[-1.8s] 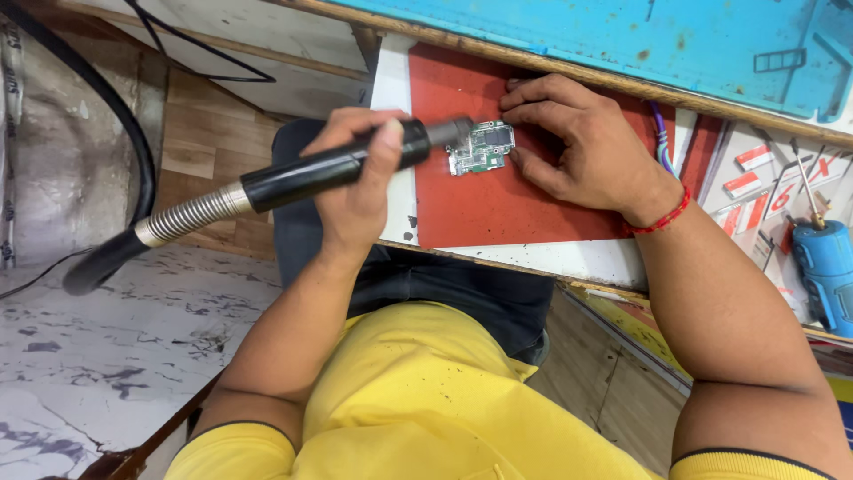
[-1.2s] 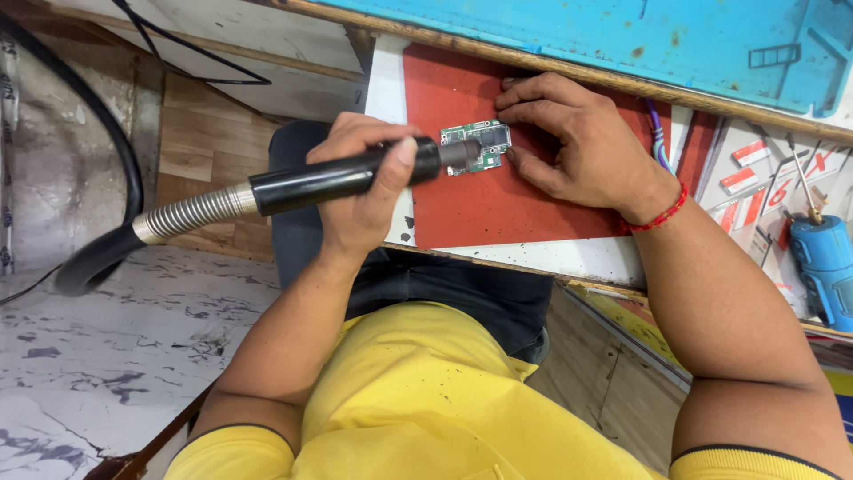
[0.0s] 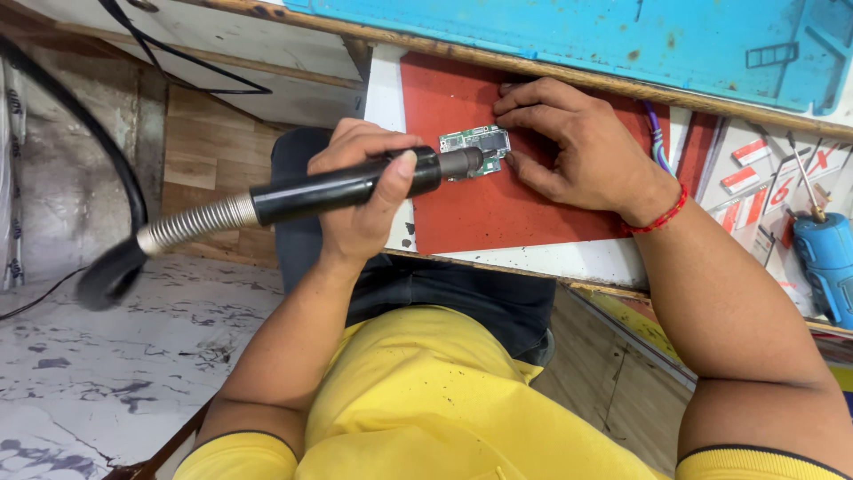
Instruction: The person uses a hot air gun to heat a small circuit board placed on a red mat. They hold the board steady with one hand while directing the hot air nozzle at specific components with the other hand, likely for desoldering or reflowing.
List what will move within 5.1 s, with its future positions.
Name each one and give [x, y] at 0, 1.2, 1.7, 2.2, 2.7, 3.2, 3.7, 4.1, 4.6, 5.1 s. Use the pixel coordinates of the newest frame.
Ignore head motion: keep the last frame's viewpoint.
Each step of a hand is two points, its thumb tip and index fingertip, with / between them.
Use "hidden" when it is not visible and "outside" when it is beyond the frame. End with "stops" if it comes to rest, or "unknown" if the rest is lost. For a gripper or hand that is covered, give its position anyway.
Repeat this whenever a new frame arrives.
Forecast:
black hot air gun with hose: [341, 188] [343, 175] [349, 185] [345, 190] [329, 179] [327, 175] [342, 182] [311, 178] [322, 173] [325, 176]
small green circuit board: [475, 151] [476, 151] [479, 150] [476, 150] [478, 144] [484, 148] [484, 148] [482, 153] [493, 147] [492, 144]
left hand: [404, 152]/[405, 139] [420, 153]/[417, 132] [419, 165]/[421, 151] [405, 160]/[410, 146] [385, 141]/[393, 136] [388, 142]/[396, 134] [417, 163]/[416, 147] [366, 137]/[375, 132] [384, 146]/[392, 138] [379, 140]/[386, 137]
right hand: [516, 157]/[502, 123] [515, 158]/[500, 121] [518, 161]/[504, 125] [517, 160]/[503, 124] [516, 155]/[508, 119] [522, 157]/[508, 120] [524, 157]/[508, 121] [517, 166]/[503, 121] [503, 173]/[505, 123] [503, 173]/[507, 125]

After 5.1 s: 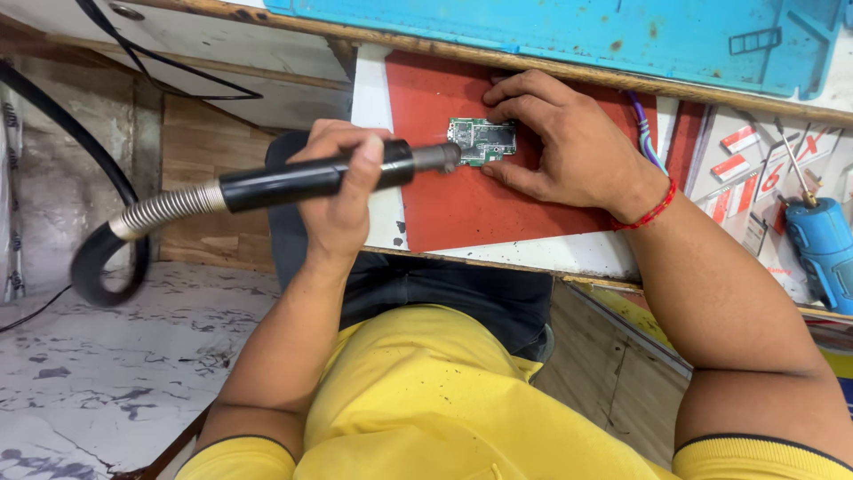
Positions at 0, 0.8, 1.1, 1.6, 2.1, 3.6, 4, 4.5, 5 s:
black hot air gun with hose: [315, 177] [298, 164] [314, 175] [324, 182] [326, 181] stops
left hand: [367, 140]/[374, 137] [354, 128]/[366, 129] [379, 144]/[387, 134] [384, 149]/[391, 136] [387, 142]/[387, 128] [396, 153]/[393, 134] [397, 154]/[397, 137] [387, 149]/[391, 137] [396, 150]/[391, 129]
right hand: [494, 169]/[495, 121] [492, 173]/[492, 120] [493, 174]/[493, 119] [502, 169]/[487, 117] [512, 158]/[487, 114] [505, 152]/[490, 112] stops

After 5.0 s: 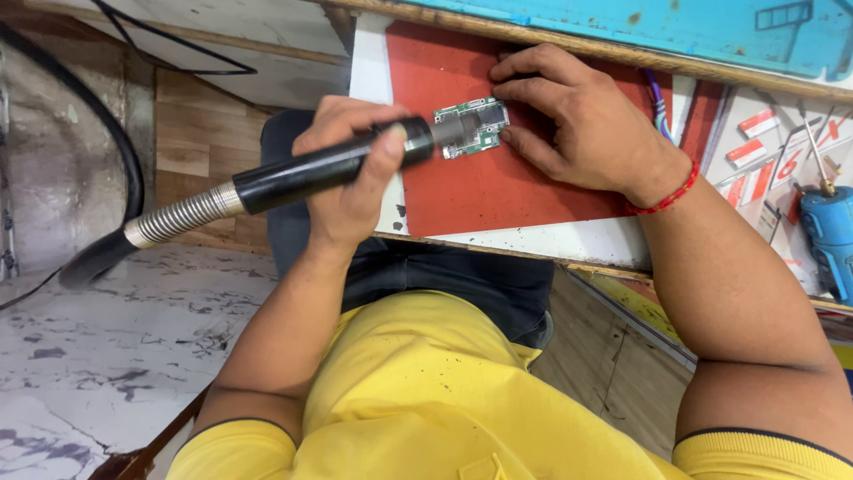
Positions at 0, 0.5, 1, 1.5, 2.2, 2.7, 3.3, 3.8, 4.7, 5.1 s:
black hot air gun with hose: [331, 165] [340, 159] [350, 168] [352, 166] [344, 168] [328, 170] [336, 170] [331, 164] [318, 159] [332, 170]
small green circuit board: [472, 127] [473, 128] [473, 127] [473, 129] [472, 127] [475, 127] [475, 130] [481, 127] [490, 126] [497, 125]
left hand: [397, 131]/[392, 108] [418, 137]/[407, 109] [430, 144]/[415, 113] [430, 148]/[417, 114] [420, 143]/[409, 114] [395, 130]/[389, 114] [405, 136]/[400, 116] [405, 136]/[401, 118] [385, 123]/[386, 109] [402, 137]/[401, 119]
right hand: [510, 136]/[496, 92] [509, 136]/[496, 93] [509, 135]/[495, 92] [512, 135]/[495, 93] [511, 135]/[497, 92] [512, 134]/[501, 95] [500, 153]/[486, 88] [495, 158]/[493, 100] [508, 157]/[507, 104] [503, 165]/[493, 89]

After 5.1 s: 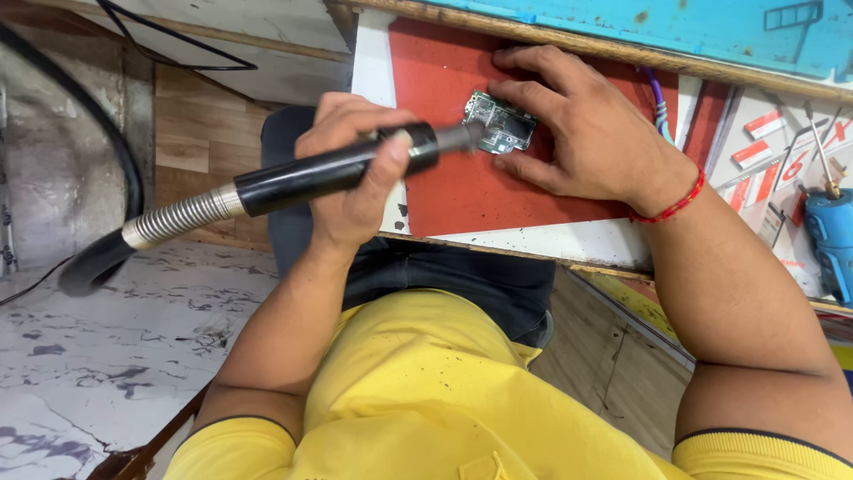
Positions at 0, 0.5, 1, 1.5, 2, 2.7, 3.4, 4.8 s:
left hand: [404, 137]/[402, 118] [407, 131]/[402, 111] [403, 124]/[395, 102] [395, 119]/[387, 95] [416, 130]/[405, 103] [411, 130]/[402, 107] [409, 127]/[399, 102] [413, 139]/[404, 112]
right hand: [506, 164]/[496, 88] [538, 139]/[497, 87] [538, 136]/[497, 83] [534, 133]/[503, 78] stops

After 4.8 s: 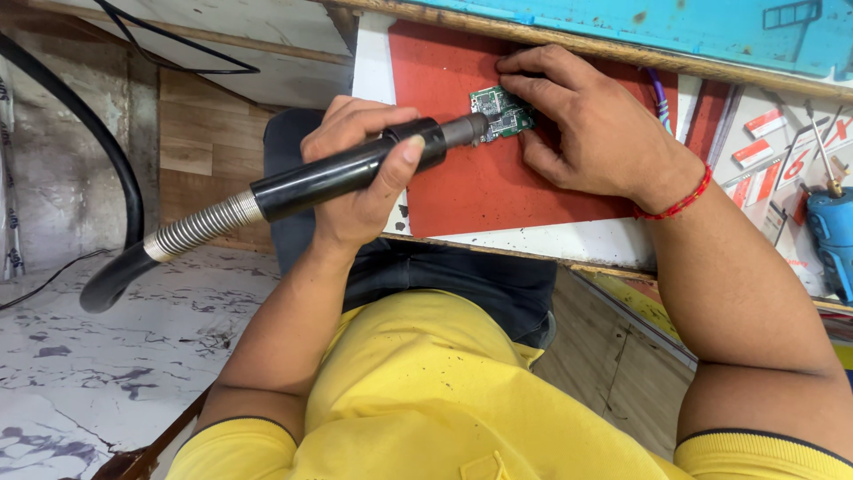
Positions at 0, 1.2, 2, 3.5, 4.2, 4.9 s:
black hot air gun with hose: [346, 169] [348, 173] [340, 159] [334, 152] [327, 158] [347, 173]
small green circuit board: [501, 112] [495, 108] [485, 119] [488, 123] stops
left hand: [416, 140]/[406, 114] [421, 144]/[414, 117] [412, 132]/[403, 107] [404, 127]/[399, 106] [388, 122]/[388, 100] [413, 142]/[408, 121]
right hand: [531, 138]/[505, 83] [526, 138]/[506, 82] [525, 132]/[502, 86] [529, 131]/[514, 86] [535, 133]/[518, 93] [535, 135]/[518, 95]

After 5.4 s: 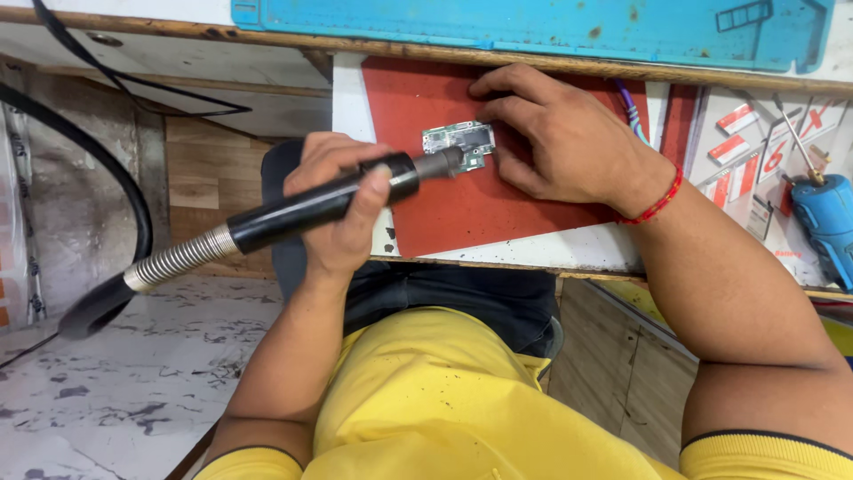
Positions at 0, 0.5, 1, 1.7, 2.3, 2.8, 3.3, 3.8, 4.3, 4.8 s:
black hot air gun with hose: [320, 204] [313, 196] [313, 192] [323, 190] [339, 207] [317, 199] [318, 200] [309, 195] [316, 194] [327, 194]
left hand: [385, 168]/[378, 148] [372, 159]/[367, 139] [378, 159]/[373, 140] [388, 161]/[377, 138] [408, 176]/[395, 146] [369, 159]/[366, 137] [372, 161]/[371, 144] [363, 159]/[360, 139] [376, 163]/[378, 148] [384, 163]/[379, 149]

